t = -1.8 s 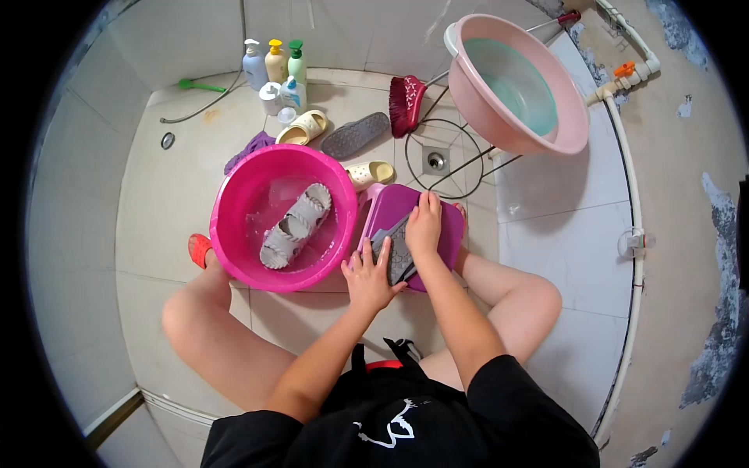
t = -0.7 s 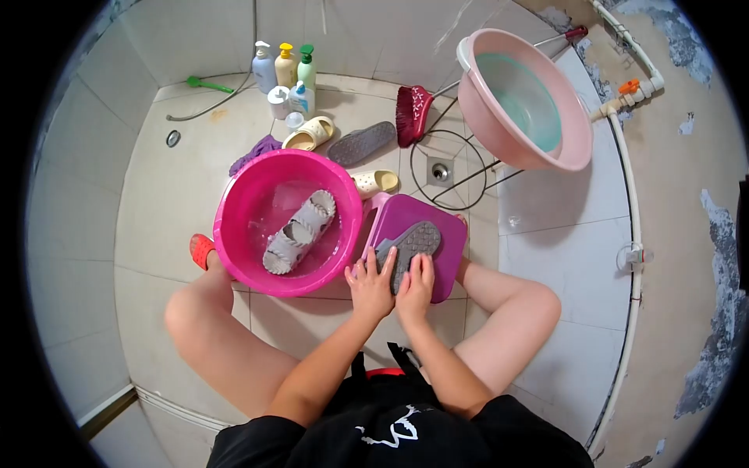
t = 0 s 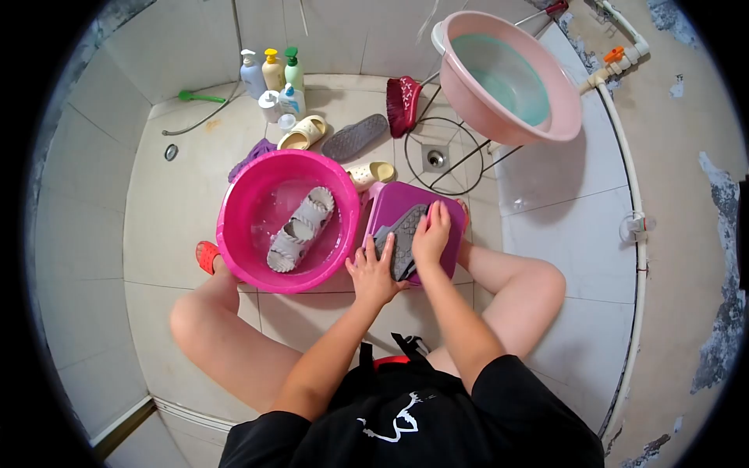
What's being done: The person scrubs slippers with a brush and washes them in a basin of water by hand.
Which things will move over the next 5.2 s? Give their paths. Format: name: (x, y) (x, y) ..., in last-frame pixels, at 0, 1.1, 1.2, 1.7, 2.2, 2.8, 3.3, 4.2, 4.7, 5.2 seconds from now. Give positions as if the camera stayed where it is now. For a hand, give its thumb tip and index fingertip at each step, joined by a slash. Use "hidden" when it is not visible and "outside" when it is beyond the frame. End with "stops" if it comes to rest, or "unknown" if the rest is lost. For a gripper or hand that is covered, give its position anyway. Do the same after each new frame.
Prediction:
dark gray slide slipper: (403, 240) (392, 272) (394, 270) (393, 261) (402, 273) (407, 263) (394, 246) (402, 240) (400, 251) (390, 252)
pink scrub brush: (437, 212) (406, 239) (400, 263) (388, 270) (415, 238) (416, 239) (405, 235) (389, 259) (410, 291) (405, 306)
left hand: (405, 284)/(391, 235) (382, 299)/(381, 260) (380, 301)/(382, 260) (376, 292)/(377, 258) (387, 299)/(388, 266) (397, 293)/(396, 263) (387, 281)/(376, 252) (384, 283)/(388, 252) (373, 261)/(394, 258) (393, 274)/(406, 268)
right hand: (423, 220)/(433, 204) (402, 254)/(398, 235) (399, 279)/(391, 260) (389, 289)/(378, 272) (412, 252)/(406, 237) (414, 246)/(409, 231) (401, 245)/(399, 229) (387, 276)/(385, 256) (405, 303)/(401, 286) (399, 318)/(392, 303)

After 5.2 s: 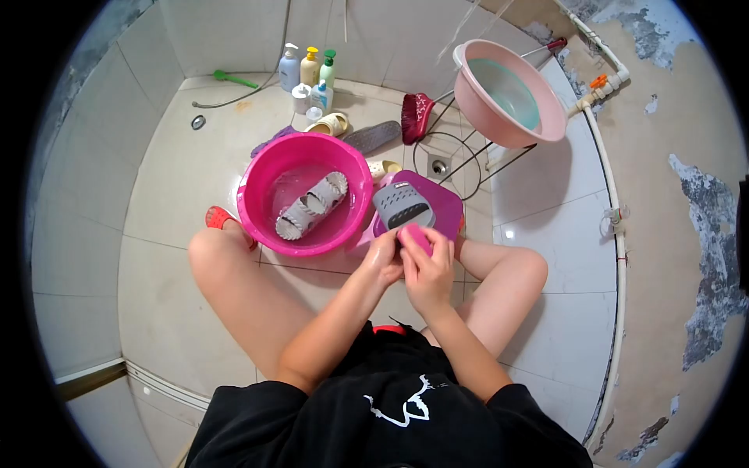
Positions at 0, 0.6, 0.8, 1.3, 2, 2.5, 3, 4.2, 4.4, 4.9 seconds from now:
dark gray slide slipper: (403, 207) (369, 219) (365, 205) (404, 209) (386, 212) (404, 198) (409, 211) (351, 250) (361, 239) (378, 207)
pink scrub brush: (415, 239) (400, 188) (394, 214) (403, 234) (420, 182) (407, 209) (432, 208) (399, 223) (408, 209) (415, 192)
left hand: (403, 225)/(414, 224) (377, 229)/(388, 222) (375, 223)/(385, 223) (383, 230)/(393, 235) (368, 233)/(372, 231) (391, 232)/(390, 197) (392, 247)/(406, 213) (398, 227)/(389, 221) (404, 232)/(400, 216) (400, 223)/(388, 185)
right hand: (408, 252)/(406, 232) (398, 194)/(399, 183) (394, 223)/(393, 205) (398, 248)/(397, 230) (415, 189)/(414, 176) (400, 221)/(399, 205) (425, 213)/(431, 200) (403, 224)/(404, 211) (407, 213)/(410, 202) (416, 195)/(418, 180)

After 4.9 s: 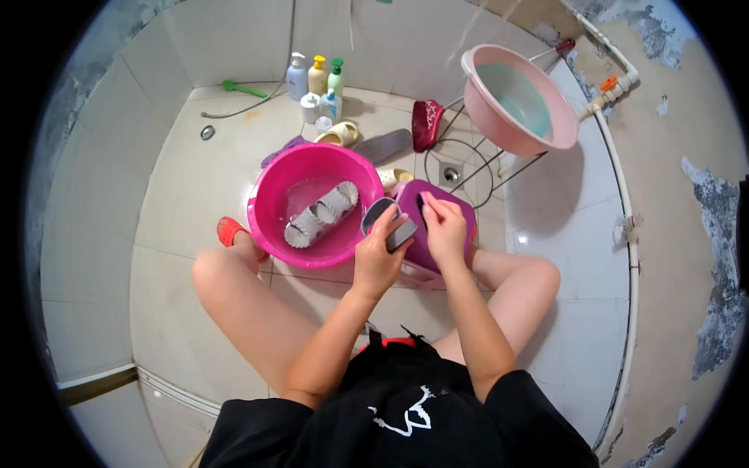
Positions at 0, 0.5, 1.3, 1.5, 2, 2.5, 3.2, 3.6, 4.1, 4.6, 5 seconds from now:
dark gray slide slipper: (386, 222) (376, 217) (410, 213) (409, 209) (412, 213) (414, 216) (422, 220) (416, 232) (426, 237) stops
pink scrub brush: (425, 205) (424, 202) (424, 250) (419, 226) (423, 231) (427, 252) (435, 240) (433, 234) (458, 227) (460, 227) (444, 240)
left hand: (409, 238)/(396, 200) (397, 233)/(379, 198) (401, 252)/(403, 238) (410, 265)/(398, 219) (411, 271)/(395, 218) (411, 271)/(396, 219) (411, 251)/(429, 217) (408, 246)/(411, 210) (413, 252)/(404, 217) (419, 258)/(421, 228) (418, 255)/(420, 228)
right hand: (425, 209)/(427, 193) (424, 209)/(425, 194) (419, 255)/(424, 240) (411, 235)/(414, 218) (419, 238)/(422, 222) (423, 266)/(424, 247) (428, 254)/(427, 245) (432, 245)/(428, 238) (447, 238)/(450, 220) (456, 236)/(457, 222) (439, 251)/(440, 235)

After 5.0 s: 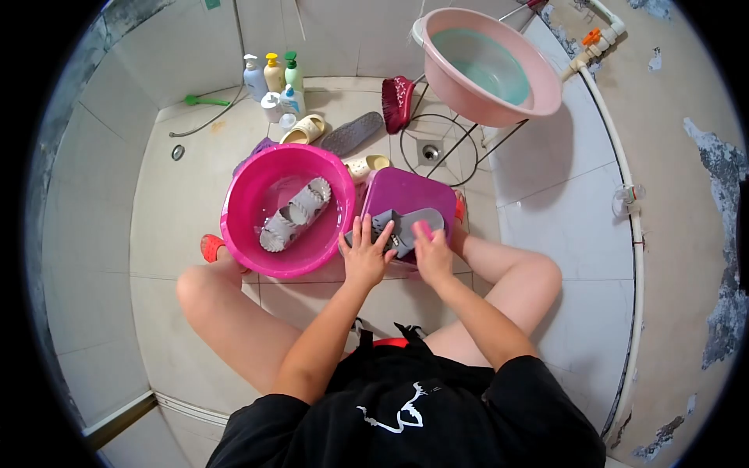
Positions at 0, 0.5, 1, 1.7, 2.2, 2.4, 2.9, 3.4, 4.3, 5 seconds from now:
dark gray slide slipper: (399, 230) (400, 233) (404, 231) (399, 233) (400, 232) (400, 232) (394, 214) (401, 213) (395, 199) (392, 196)
pink scrub brush: (421, 230) (433, 227) (447, 221) (418, 218) (410, 227) (442, 220) (442, 221) (415, 245) (417, 228) (415, 228)
right hand: (418, 243)/(415, 225) (424, 240)/(426, 221) (437, 233)/(440, 218) (421, 225)/(420, 208) (407, 237)/(406, 224) (435, 231)/(435, 217) (439, 230)/(441, 212) (408, 258)/(413, 237) (408, 243)/(414, 219) (407, 233)/(417, 221)

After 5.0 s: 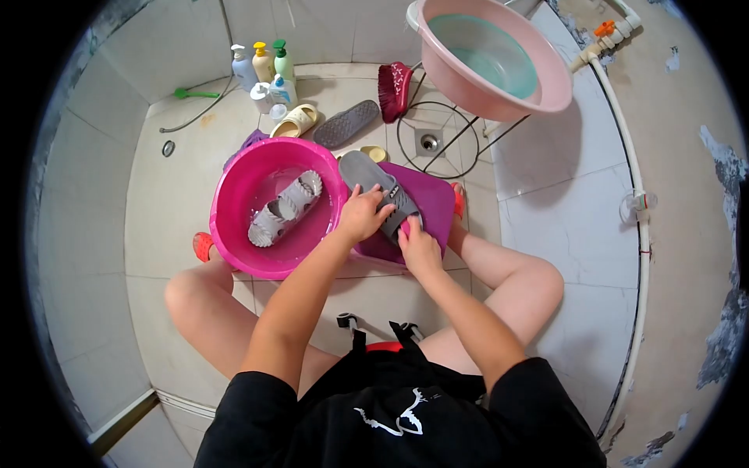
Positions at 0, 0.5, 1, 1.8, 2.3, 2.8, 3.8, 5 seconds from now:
dark gray slide slipper: (384, 194) (383, 194) (384, 196) (396, 223) (394, 216) (392, 216) (288, 217) (304, 226)
pink scrub brush: (408, 228) (401, 237) (426, 233) (405, 230) (399, 218) (400, 203) (334, 199) (334, 200)
left hand: (392, 206)/(382, 199) (390, 204)/(377, 204) (387, 206)/(380, 196) (396, 207)/(396, 221) (380, 198)/(390, 212) (381, 199)/(395, 209) (299, 201)/(295, 208) (300, 215)/(299, 228)
right hand: (400, 233)/(411, 220) (396, 243)/(403, 225) (424, 245)/(431, 226) (400, 245)/(407, 219) (396, 235)/(403, 212) (399, 214)/(405, 194) (330, 214)/(336, 187) (334, 213)/(336, 188)

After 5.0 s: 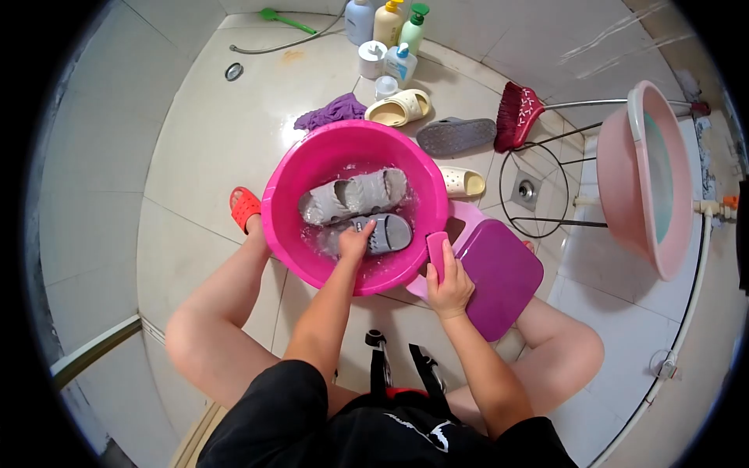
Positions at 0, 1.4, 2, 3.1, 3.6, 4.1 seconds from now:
dark gray slide slipper: (372, 234) (464, 292) stops
pink scrub brush: (438, 252) (486, 320) (509, 286) (484, 303) (483, 302) (487, 307)
left hand: (373, 222)/(365, 232) (469, 276)/(481, 283) (472, 265)/(489, 272) (466, 268)/(483, 277) stops
right hand: (430, 264)/(446, 240) (477, 334)/(490, 308) (500, 290)/(515, 271) (474, 316)/(485, 294) (473, 316)/(484, 295) (474, 320)/(490, 300)

